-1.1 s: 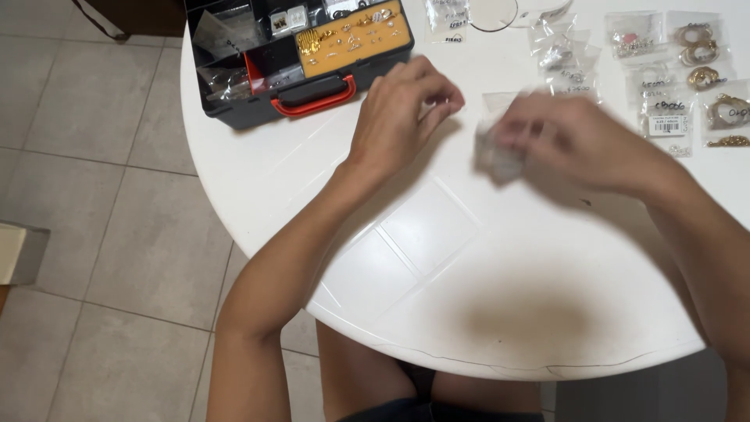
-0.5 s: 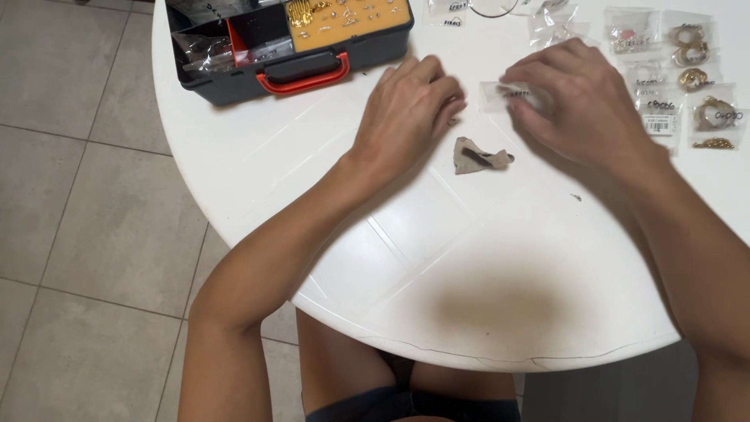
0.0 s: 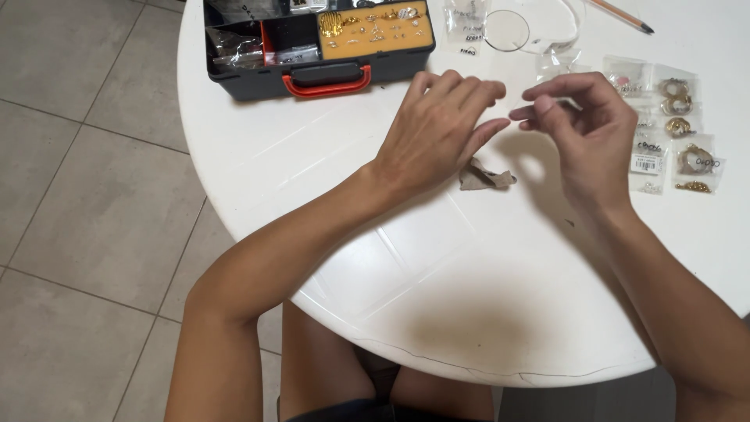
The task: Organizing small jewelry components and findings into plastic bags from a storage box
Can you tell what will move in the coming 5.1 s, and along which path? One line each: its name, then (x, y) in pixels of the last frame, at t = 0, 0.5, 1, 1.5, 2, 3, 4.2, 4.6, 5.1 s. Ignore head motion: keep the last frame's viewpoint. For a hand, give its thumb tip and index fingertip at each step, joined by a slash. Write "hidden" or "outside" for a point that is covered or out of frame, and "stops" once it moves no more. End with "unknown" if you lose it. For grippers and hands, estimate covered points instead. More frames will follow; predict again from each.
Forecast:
small clear labeled plastic bag: (531, 114) (496, 122) (497, 90) (486, 84) (477, 73) (478, 86) (521, 101) (509, 92) (532, 85)
tiny silver ring-shaped jewelry piece: hidden hidden hidden (459, 141) (460, 146) hidden hidden hidden (531, 101)
left hand: (513, 124)/(499, 98) (503, 96)/(497, 83) (496, 104)/(487, 99) (476, 72)/(470, 61) (488, 78)/(475, 63) (488, 88)/(481, 69) (520, 134)/(513, 105) (499, 95)/(500, 82) (506, 99)/(495, 102)
right hand: (538, 98)/(542, 94) (506, 124)/(521, 116) (497, 131)/(517, 118) (474, 136)/(479, 117) (470, 145)/(466, 143) (450, 153)/(451, 145) (556, 87)/(557, 81) (511, 121)/(517, 116) (555, 94)/(555, 100)

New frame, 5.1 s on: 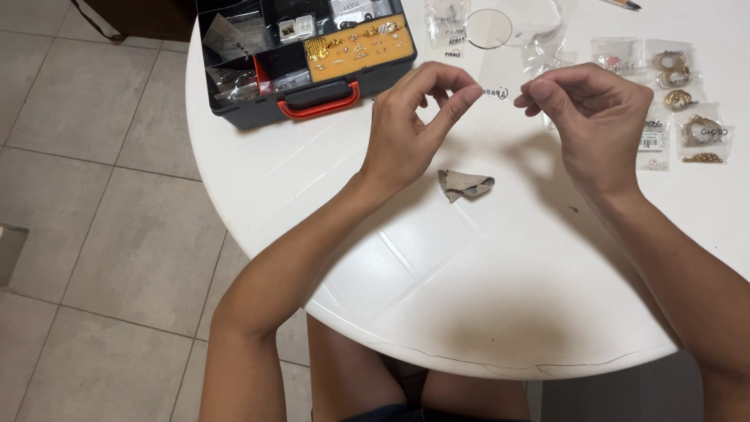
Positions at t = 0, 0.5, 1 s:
small clear labeled plastic bag: (500, 77) (497, 110) (501, 109)
tiny silver ring-shaped jewelry piece: (503, 93) (494, 109) (486, 124)
left hand: (476, 94)/(468, 98) (452, 76)/(474, 64) (479, 100)/(484, 95)
right hand: (529, 82)/(532, 87) (523, 103)/(515, 115) (542, 72)/(519, 83)

